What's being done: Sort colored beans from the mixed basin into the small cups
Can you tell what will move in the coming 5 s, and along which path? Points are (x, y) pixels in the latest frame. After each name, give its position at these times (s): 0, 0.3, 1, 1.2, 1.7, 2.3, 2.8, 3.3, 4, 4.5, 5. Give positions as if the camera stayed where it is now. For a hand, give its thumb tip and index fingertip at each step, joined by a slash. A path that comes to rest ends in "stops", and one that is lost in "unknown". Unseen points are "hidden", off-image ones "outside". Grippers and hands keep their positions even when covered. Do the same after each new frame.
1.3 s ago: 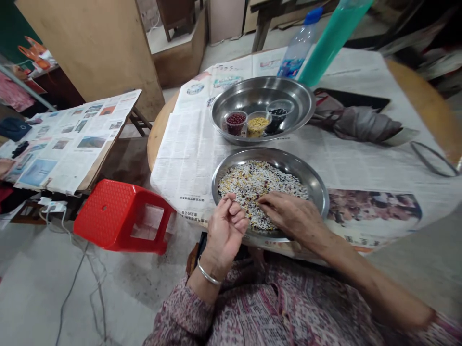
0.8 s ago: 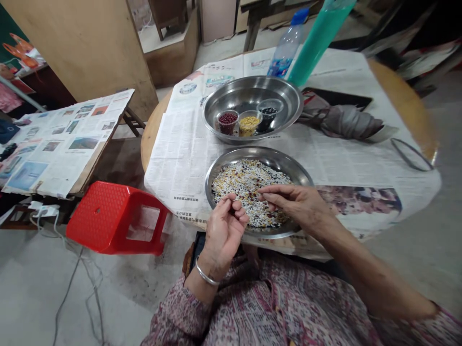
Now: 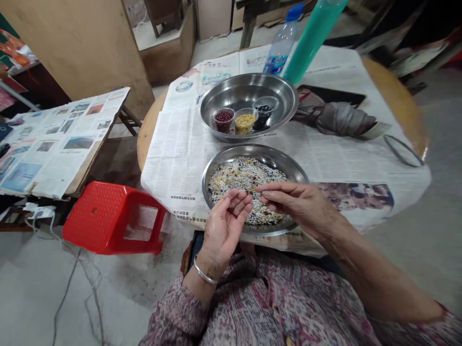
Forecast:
small handful of red beans: (232, 210) (234, 212) (228, 209) (228, 206) (228, 199) (227, 189) (229, 189) (231, 191) (234, 191) (233, 192) (210, 150)
black bean: (254, 190) (254, 191) (254, 191) (259, 185) (257, 107) hidden hidden hidden hidden hidden hidden
left hand: (230, 196)/(236, 192) (232, 196)/(239, 192) (225, 193)/(231, 190) (220, 192)/(224, 196) (231, 206)/(224, 192) (213, 175)/(227, 163) (224, 170)/(237, 157) (238, 183)/(239, 154) (223, 165)/(245, 154) (218, 166)/(242, 153) (202, 124)/(216, 113)
right hand: (259, 193)/(253, 191) (252, 200)/(242, 195) (254, 194)/(254, 194) (258, 185)/(259, 184) (264, 110)/(253, 112) (279, 200)/(275, 196) stops

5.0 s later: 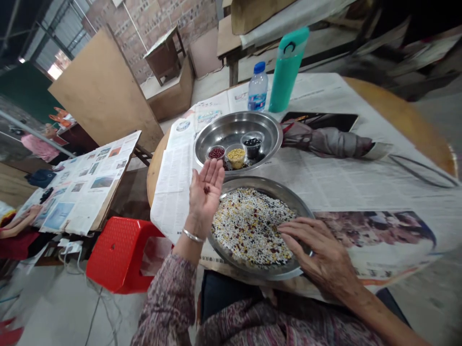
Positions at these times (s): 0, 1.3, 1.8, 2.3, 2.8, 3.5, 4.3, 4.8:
left hand: (195, 169)/(207, 158) (245, 239)/(248, 233) (251, 224)/(261, 224) (232, 204)/(236, 204) (243, 216)/(246, 212) (249, 228)/(248, 208) (251, 221)/(242, 206) (225, 167)/(225, 162)

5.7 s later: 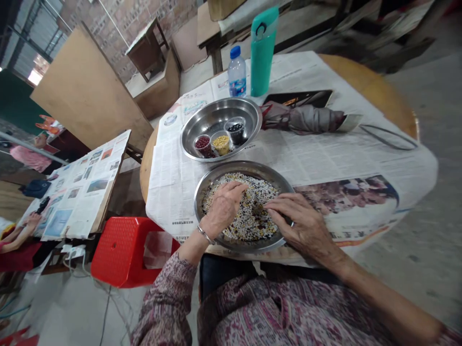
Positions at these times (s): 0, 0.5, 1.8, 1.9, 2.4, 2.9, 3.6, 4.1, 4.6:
left hand: (241, 193)/(250, 188) (242, 191)/(251, 190) (234, 204)/(234, 201) (236, 207)/(236, 203) (241, 209)/(242, 207) (241, 212)/(249, 209) (224, 211)/(227, 223) (227, 219)/(227, 218) (231, 215)/(231, 211)
right hand: (270, 209)/(262, 210) (271, 210)/(263, 210) (263, 213)/(258, 208) (255, 212)/(249, 206) (244, 211)/(242, 211) (250, 209)/(248, 211) (249, 214)/(242, 212) (243, 193)/(244, 195) (247, 195)/(248, 196)

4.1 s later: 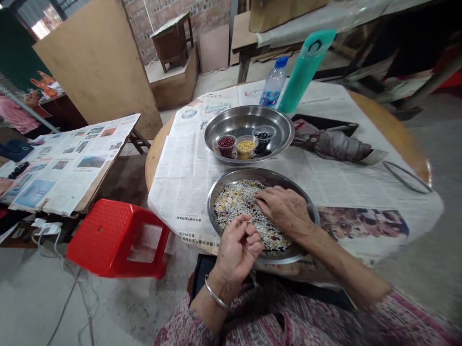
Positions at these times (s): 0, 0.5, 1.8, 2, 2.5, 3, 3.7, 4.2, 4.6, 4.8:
left hand: (251, 220)/(247, 219) (250, 217)/(251, 214) (244, 217)/(247, 217) (244, 215)/(247, 216) (243, 213)/(248, 212) (239, 212)/(247, 210) (239, 212)/(243, 210) (241, 213)/(249, 210) (236, 216)/(242, 215) (237, 217)/(242, 216)
right hand: (258, 199)/(258, 201) (266, 202)/(264, 203) (251, 204)/(250, 210) (256, 202)/(252, 205) (266, 199)/(261, 201) (260, 200)/(255, 202) (263, 203)/(256, 204) (254, 212)/(254, 211) (264, 205)/(257, 206) (255, 207)/(251, 212)

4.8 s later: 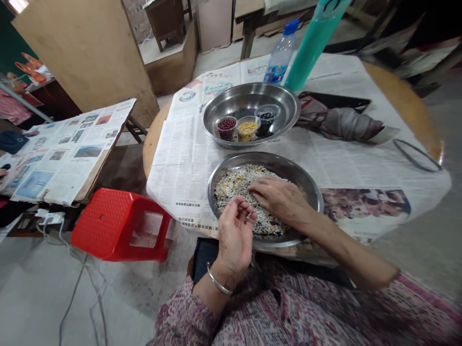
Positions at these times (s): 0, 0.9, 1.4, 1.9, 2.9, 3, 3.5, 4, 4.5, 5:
left hand: (235, 201)/(241, 199) (239, 197)/(244, 204) (233, 195)/(234, 221) (232, 196)/(236, 218) (229, 200)/(232, 224) (226, 201)/(229, 226) (223, 206)/(226, 231) (223, 203)/(226, 227) (235, 204)/(237, 218) (234, 193)/(243, 194)
right hand: (254, 191)/(250, 196) (248, 185)/(246, 188) (229, 195)/(227, 198) (259, 224)/(251, 222) (241, 223)/(229, 216) (238, 222)/(226, 214) (257, 199)/(254, 202) (247, 179)/(243, 181) (255, 179)/(253, 182) (257, 183)/(253, 184)

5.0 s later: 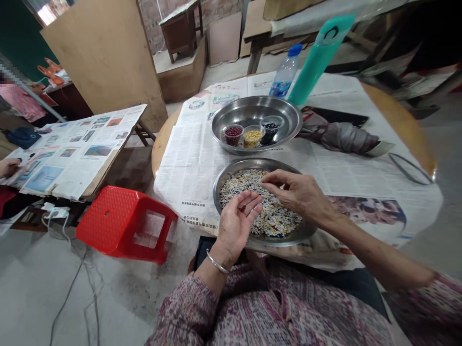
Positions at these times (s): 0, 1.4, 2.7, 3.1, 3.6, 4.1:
left hand: (239, 194)/(248, 195) (246, 204)/(249, 198) (252, 205)/(250, 202) (250, 203)/(250, 199) (252, 205)/(250, 201) (253, 208)/(250, 201)
right hand: (262, 185)/(258, 186) (260, 188)/(257, 188) (253, 179)/(252, 180) (260, 185)/(260, 180) (259, 184)/(261, 181) (260, 137)/(255, 134)

